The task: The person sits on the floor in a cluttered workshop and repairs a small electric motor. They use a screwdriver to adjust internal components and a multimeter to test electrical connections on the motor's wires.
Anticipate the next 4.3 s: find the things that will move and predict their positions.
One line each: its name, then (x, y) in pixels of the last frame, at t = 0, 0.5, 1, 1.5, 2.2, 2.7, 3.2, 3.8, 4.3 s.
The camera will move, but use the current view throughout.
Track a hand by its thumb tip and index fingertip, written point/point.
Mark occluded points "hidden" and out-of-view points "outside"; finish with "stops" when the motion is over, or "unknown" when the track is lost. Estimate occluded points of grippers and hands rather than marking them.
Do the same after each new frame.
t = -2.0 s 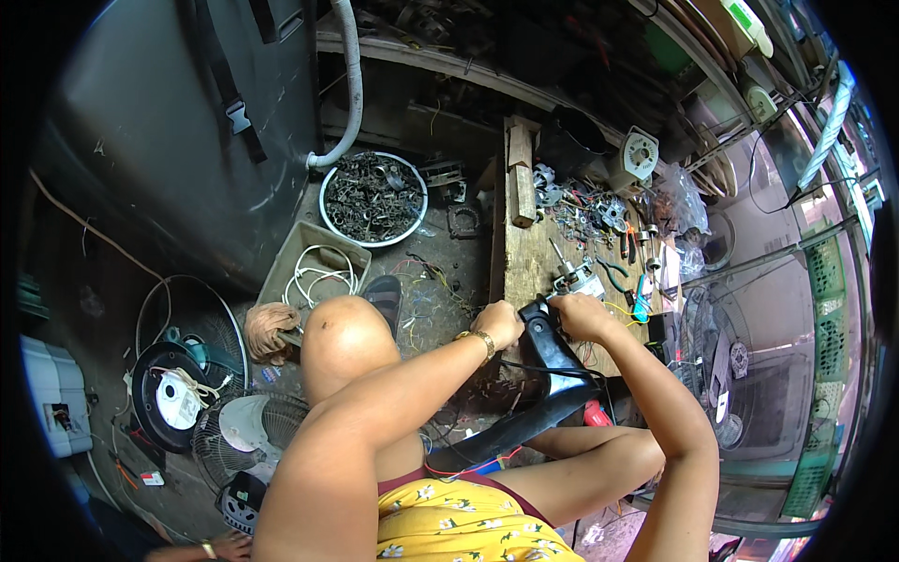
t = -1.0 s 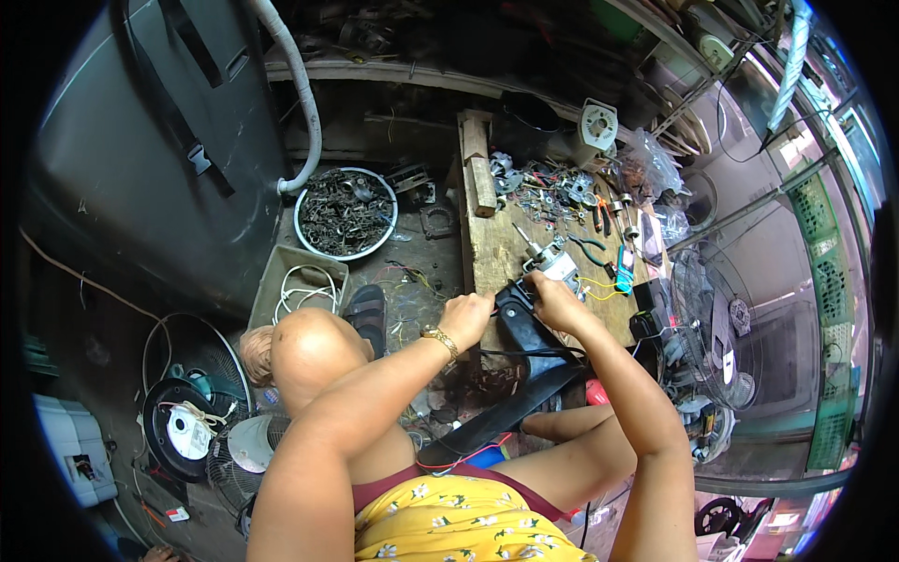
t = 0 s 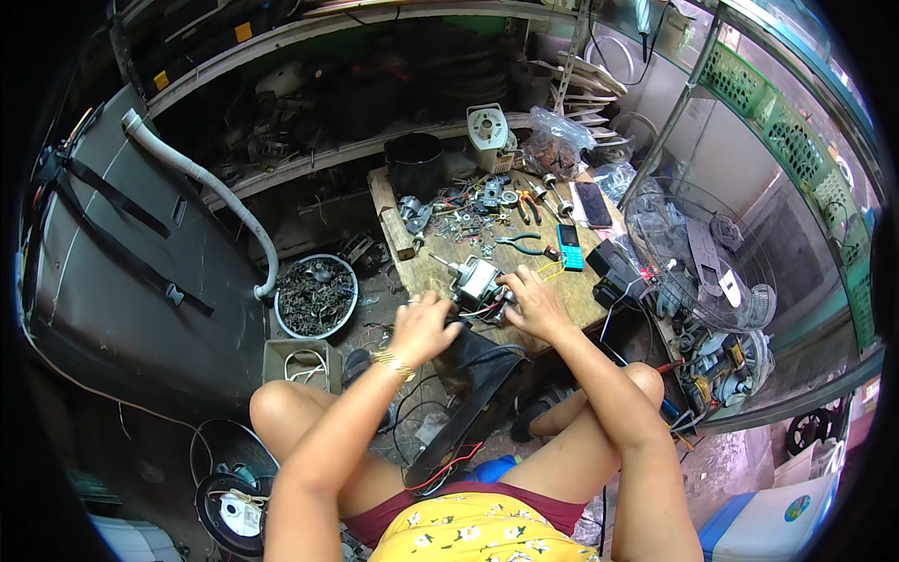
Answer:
silver electric fan motor: (478, 284) (489, 280) (510, 274) (510, 274) (510, 274) (510, 274) (495, 271) (487, 266) (489, 267)
bundle of motor lead wires: (487, 309) (493, 300) (472, 264) (484, 274) (499, 287) (500, 291) (503, 294) (506, 295) (512, 308)
left hand: (457, 330)/(446, 309) (483, 323)/(473, 313) (443, 273)/(433, 272) (496, 297)/(492, 296) (478, 295)/(481, 291) (481, 291)/(488, 289) (494, 312)/(488, 300) (501, 289)/(503, 301) (491, 306)/(492, 286)
right hand: (509, 306)/(502, 281) (518, 283)/(513, 273) (504, 268)/(498, 262) (515, 282)/(508, 241) (516, 282)/(510, 278) (514, 292)/(508, 287) (511, 292)/(506, 285) (513, 287)/(511, 282) (514, 290)/(515, 284)

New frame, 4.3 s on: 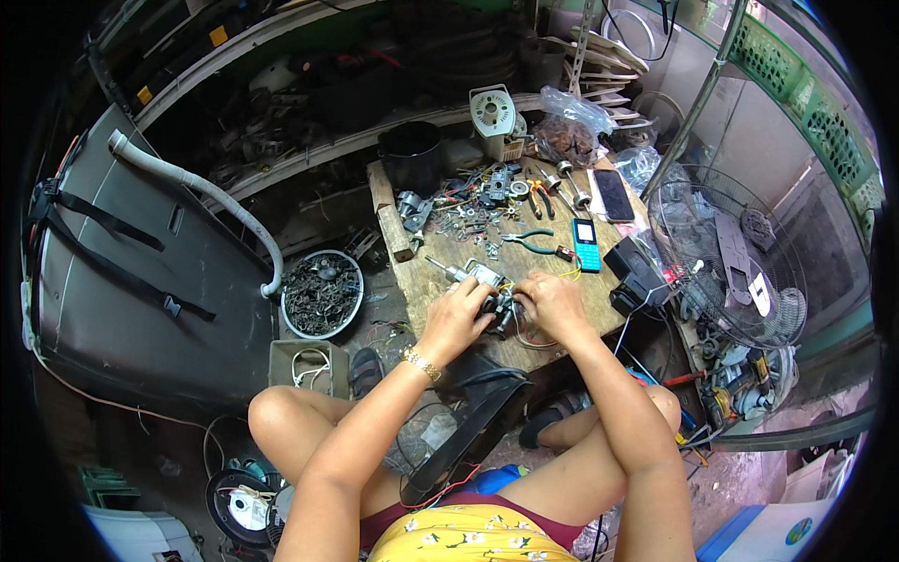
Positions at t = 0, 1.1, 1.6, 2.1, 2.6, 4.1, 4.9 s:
left hand: (492, 315)/(493, 294) (489, 316)/(483, 299) (498, 323)/(489, 313) (497, 324)/(489, 311) (498, 316)/(493, 302) (485, 315)/(484, 296) (496, 315)/(484, 313)

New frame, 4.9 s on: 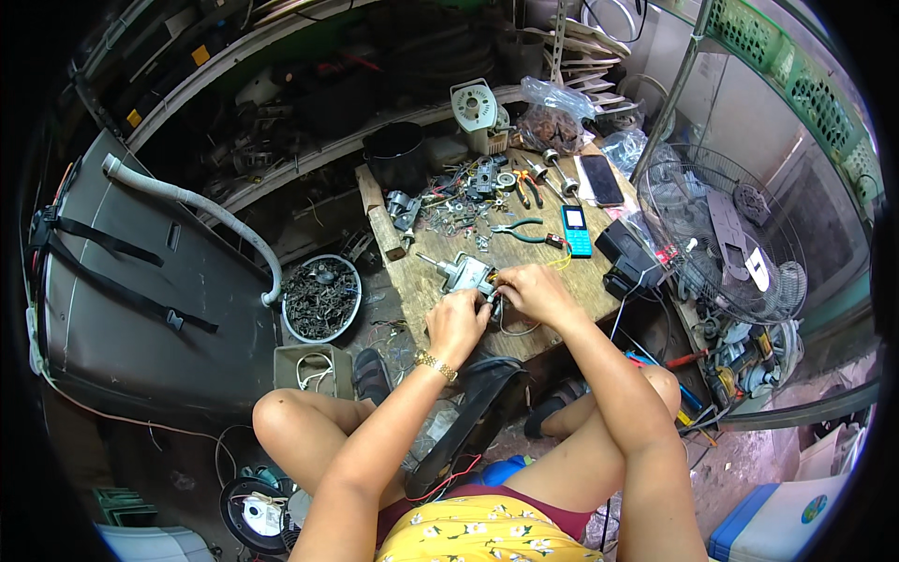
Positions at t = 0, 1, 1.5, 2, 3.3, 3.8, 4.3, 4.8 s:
bundle of motor lead wires: (501, 318) (501, 319) (503, 317) (504, 318) (413, 348) (458, 325) (484, 306) (475, 312)
left hand: (488, 307)/(477, 305) (488, 307)/(477, 305) (488, 307)/(479, 304) (488, 310)/(478, 304) (322, 403)/(314, 398) (429, 345)/(417, 325) (474, 315)/(468, 311) (436, 335)/(442, 331)
right hand: (503, 288)/(500, 283) (500, 296)/(501, 289) (504, 295)/(500, 291) (502, 295)/(489, 287) (498, 301)/(506, 289) (499, 296)/(503, 279) (510, 289)/(507, 284) (533, 255)/(534, 246)

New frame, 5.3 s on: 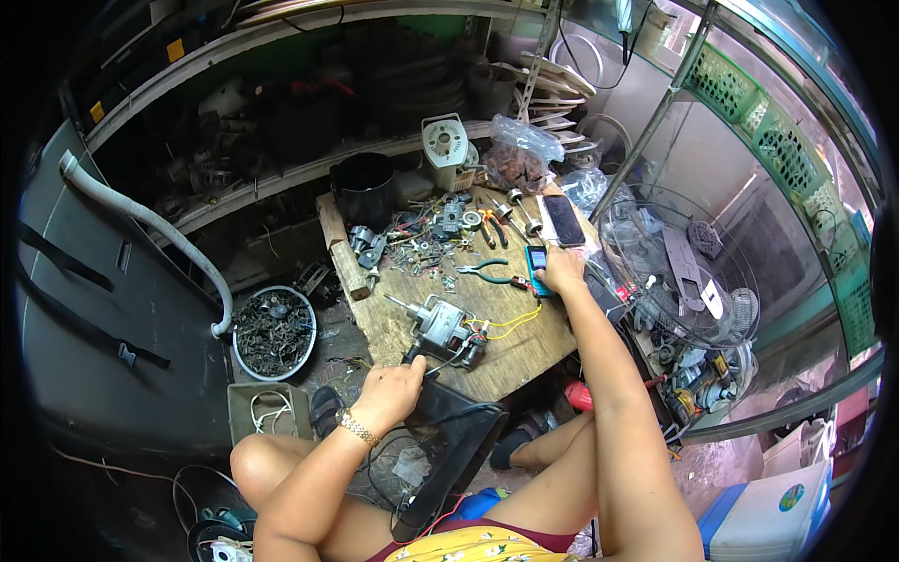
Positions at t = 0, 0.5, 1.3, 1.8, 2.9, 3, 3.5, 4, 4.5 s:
teal keypad phone: (538, 270) (545, 228) (534, 299) (533, 301) (539, 298) stops
right hand: (541, 272)/(554, 251) (537, 251)/(559, 226) (542, 311)/(527, 262) (540, 317)/(525, 265) (536, 308)/(534, 266) (537, 307)/(534, 266) (537, 308)/(534, 267) (538, 315)/(534, 268) (536, 312)/(530, 275)

